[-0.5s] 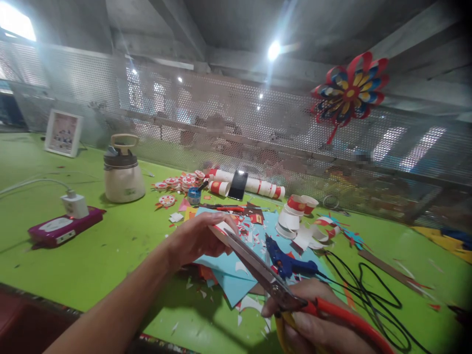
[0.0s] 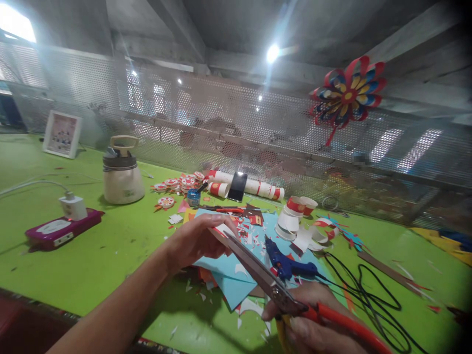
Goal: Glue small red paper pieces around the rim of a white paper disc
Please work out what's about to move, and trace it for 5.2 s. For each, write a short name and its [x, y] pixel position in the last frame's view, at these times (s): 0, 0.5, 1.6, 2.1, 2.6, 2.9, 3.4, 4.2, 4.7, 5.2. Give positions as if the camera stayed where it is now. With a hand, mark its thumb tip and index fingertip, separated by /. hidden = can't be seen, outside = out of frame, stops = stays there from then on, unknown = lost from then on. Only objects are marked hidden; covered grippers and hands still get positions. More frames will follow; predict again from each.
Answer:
white paper cup base with red trim: [223, 235] [224, 234] [219, 222] [228, 220] [218, 235] stops
red-handled scissors: hidden [281, 293] [284, 291] [282, 283] [289, 292] [283, 296] [283, 298] [280, 294] stops
left hand: [224, 219]/[232, 238] [225, 218]/[231, 237] [214, 208]/[236, 218] [222, 226]/[239, 209] [217, 215]/[231, 235] [219, 216]/[229, 237] stops

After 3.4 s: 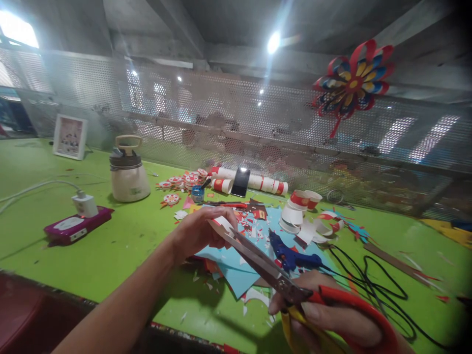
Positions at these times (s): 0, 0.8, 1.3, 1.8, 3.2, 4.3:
white paper cup base with red trim: [222, 228] [222, 230] [221, 230] [222, 229] [223, 228] [225, 217]
left hand: [224, 209]/[234, 233] [224, 213]/[234, 231] [221, 214]/[234, 233] [222, 212]/[234, 231] [226, 212]/[236, 227] [219, 210]/[240, 216]
right hand: [306, 311]/[280, 307] [300, 303]/[277, 306] [302, 312]/[279, 302] [300, 315]/[281, 300] [293, 309]/[276, 298] unknown

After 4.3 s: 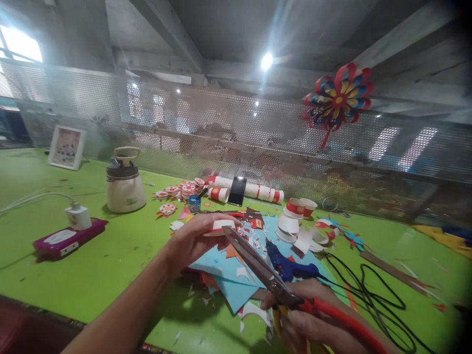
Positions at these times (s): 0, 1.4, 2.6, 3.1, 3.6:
white paper cup base with red trim: [221, 228] [222, 213] [228, 217] stops
left hand: [215, 221]/[236, 227] [228, 229]/[229, 201] [237, 230]/[234, 203] stops

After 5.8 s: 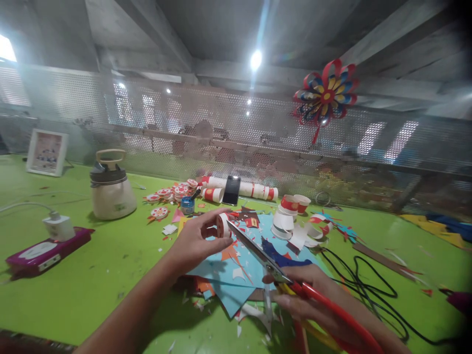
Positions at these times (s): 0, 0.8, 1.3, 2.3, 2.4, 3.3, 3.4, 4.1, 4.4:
white paper cup base with red trim: [223, 225] [221, 222] [223, 226] [222, 229] [222, 228] [220, 228] [220, 229] [217, 228] [211, 240]
red-handled scissors: [278, 275] [282, 278] [282, 282] [283, 283] [282, 283] [281, 288] [282, 289] [284, 287] [284, 260]
left hand: [234, 239]/[233, 211] [219, 237]/[229, 209] [219, 239]/[233, 212] [217, 242]/[232, 216] [217, 241]/[230, 216] [216, 240]/[232, 218] [217, 240]/[232, 219] [211, 230]/[229, 223] [204, 227]/[227, 236]

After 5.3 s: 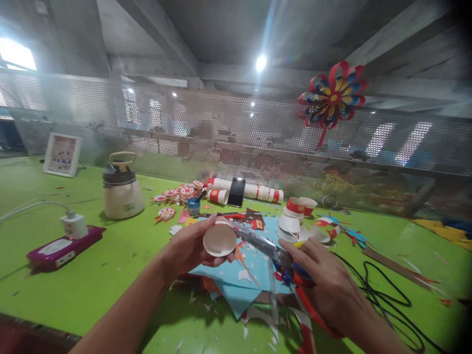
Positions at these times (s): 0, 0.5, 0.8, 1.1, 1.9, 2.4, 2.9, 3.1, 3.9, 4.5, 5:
white paper cup base with red trim: [220, 240] [221, 240] [222, 241] [223, 242] [223, 241] [223, 242] [223, 240] [222, 241] [224, 236] [234, 231] [226, 219]
red-handled scissors: [284, 260] [282, 258] [281, 259] [281, 260] [280, 259] [280, 259] [280, 259] [280, 259] [292, 259] [294, 254] [282, 267]
left hand: [218, 216]/[232, 236] [221, 215]/[232, 239] [223, 217]/[232, 240] [225, 218]/[234, 238] [225, 217]/[235, 239] [226, 216]/[237, 244] [226, 216]/[236, 243] [226, 217]/[237, 242] [224, 222]/[239, 228] [235, 248]/[242, 223] [238, 232]/[232, 205]
right hand: [300, 267]/[280, 243] [298, 263]/[279, 244] [301, 264]/[281, 246] [300, 268]/[281, 247] [299, 267]/[280, 248] [298, 266]/[279, 248] [298, 266]/[281, 249] [298, 265]/[281, 250] [290, 264]/[277, 252] [298, 259]/[288, 245] [277, 278]/[275, 264]

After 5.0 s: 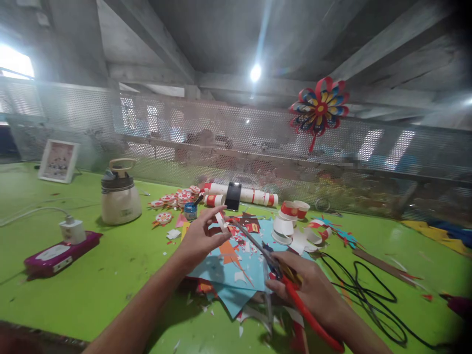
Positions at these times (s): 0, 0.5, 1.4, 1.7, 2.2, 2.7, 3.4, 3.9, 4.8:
right hand: [269, 276]/[268, 264] [269, 280]/[267, 262] [288, 275]/[271, 253] [287, 276]/[271, 255] [289, 279]/[270, 257] [288, 283]/[268, 260] stops

